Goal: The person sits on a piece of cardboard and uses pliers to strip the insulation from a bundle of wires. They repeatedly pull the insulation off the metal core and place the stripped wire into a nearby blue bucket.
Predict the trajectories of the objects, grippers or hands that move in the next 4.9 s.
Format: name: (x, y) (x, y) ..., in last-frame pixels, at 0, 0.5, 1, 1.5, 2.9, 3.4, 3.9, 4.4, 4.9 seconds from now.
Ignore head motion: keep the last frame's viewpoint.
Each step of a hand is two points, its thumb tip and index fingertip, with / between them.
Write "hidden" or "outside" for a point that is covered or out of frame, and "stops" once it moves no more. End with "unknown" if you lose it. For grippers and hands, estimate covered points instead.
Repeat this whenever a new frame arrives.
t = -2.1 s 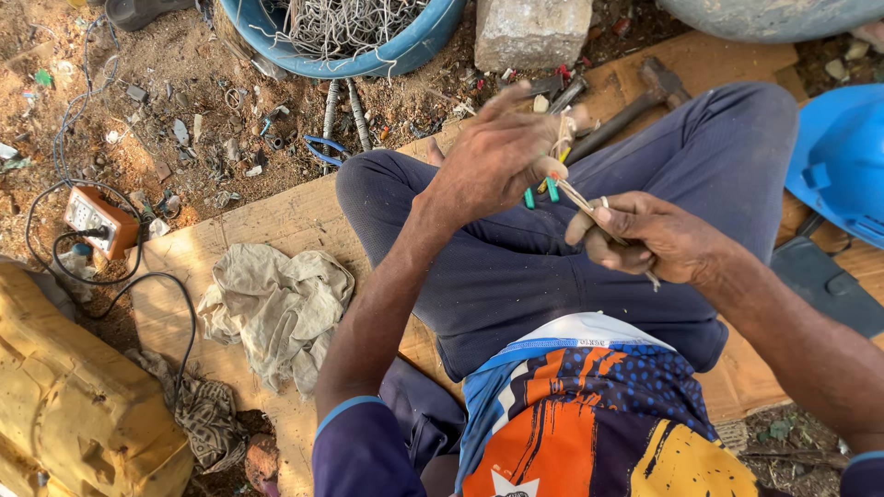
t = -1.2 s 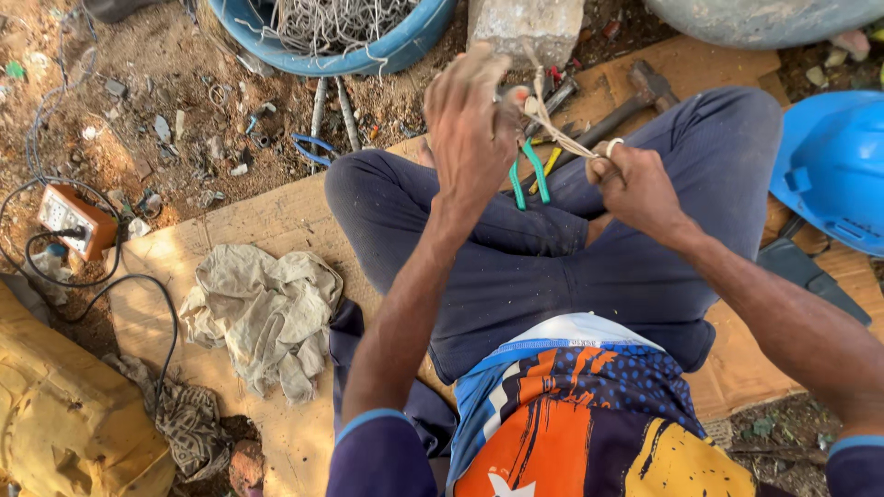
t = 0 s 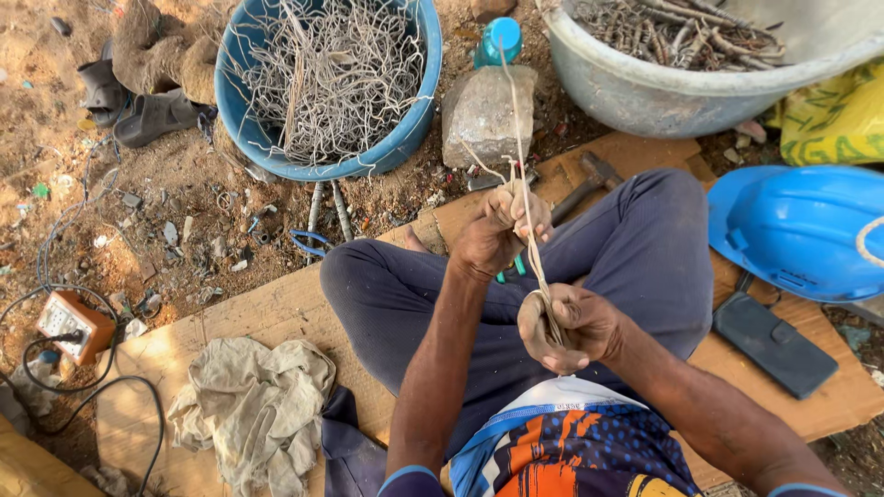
bundle of pale wires: (533, 255) (502, 239) (502, 244) (519, 209) (530, 204) (513, 196) (517, 208) (521, 207) (510, 196)
long straight wire strand: (524, 179) (505, 202) (528, 253) (562, 220) (646, 199) (831, 26) (809, 23) (787, 21) (575, 217)
left hand: (496, 209)/(512, 217) (468, 211)/(484, 227) (485, 223)/(497, 238) (527, 234)/(524, 216) (513, 222)/(527, 228) (500, 224)/(514, 230) (502, 235)/(516, 242) (506, 233)/(520, 239) (500, 219)/(510, 217)
right hand: (561, 303)/(531, 329) (533, 272)/(537, 296) (544, 261)/(523, 253) (562, 207)/(550, 213) (671, 162)/(661, 145) outside unknown

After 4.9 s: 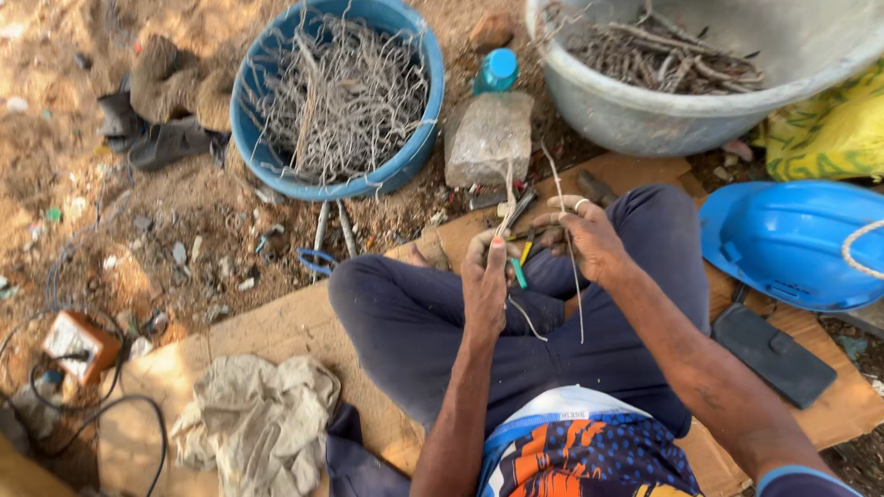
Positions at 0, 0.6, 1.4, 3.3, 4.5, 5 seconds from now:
bundle of pale wires: (506, 218) (509, 225) (476, 232) hidden hidden hidden
long straight wire strand: (568, 237) (533, 218) stops
short curved wire strand: (526, 318) (526, 318) (526, 318) (526, 318) (496, 260) (503, 270)
left hand: (497, 240)/(506, 238) (492, 233)/(497, 233) (473, 235)/(478, 237) unknown
right hand: (561, 211)/(553, 199) (528, 226)/(503, 213) (507, 235)/(503, 218) (460, 179)/(470, 178) (506, 244)/(482, 238) (511, 271)/(495, 245)

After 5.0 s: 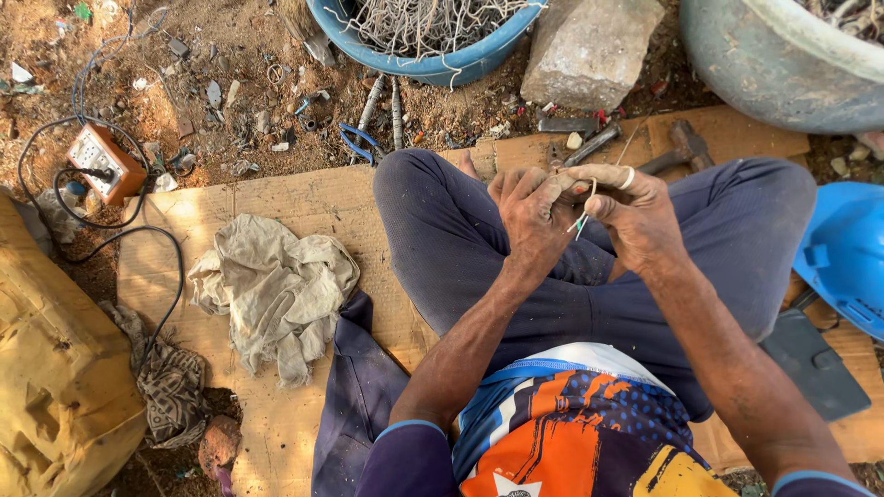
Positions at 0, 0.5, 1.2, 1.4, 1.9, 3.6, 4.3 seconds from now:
long straight wire strand: (624, 149) (624, 149) (624, 149) (624, 149) (624, 149) (624, 149) (688, 186)
short curved wire strand: (586, 204) (609, 216) (621, 216) (626, 205) (608, 201) hidden hidden
left hand: (580, 190)/(576, 178) (598, 201)/(597, 185) (611, 209)/(609, 195) (614, 207)/(613, 177) (599, 212)/(604, 170) unknown
right hand: (592, 208)/(581, 174) (616, 211)/(605, 189) (625, 216)/(610, 196) (630, 193)/(623, 174) (615, 193)/(617, 187) (629, 172)/(647, 185) (685, 197)/(679, 203)

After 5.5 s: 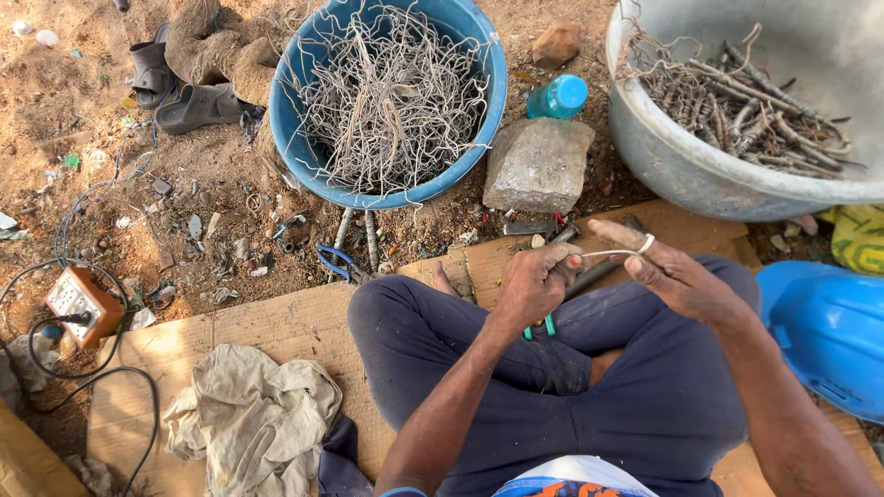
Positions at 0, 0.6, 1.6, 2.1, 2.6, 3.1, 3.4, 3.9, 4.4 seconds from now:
long straight wire strand: (605, 253) (602, 269) (634, 288) outside hidden hidden hidden hidden hidden
phone in black flip case: (811, 436) (811, 436) (811, 436) (811, 436) (811, 436) (811, 436) (799, 414) (851, 403) (544, 263)
left hand: (565, 262)/(579, 257) (592, 277)/(606, 267) (605, 271)/(603, 253) (675, 283)/(681, 277) (706, 275)/(712, 267) (752, 283)/(728, 287) (782, 327)/(773, 330) (756, 298)/(748, 273) (517, 220)/(523, 213)
right hand: (630, 265)/(604, 238) (645, 232)/(615, 264) (675, 250)/(634, 247) outside unknown

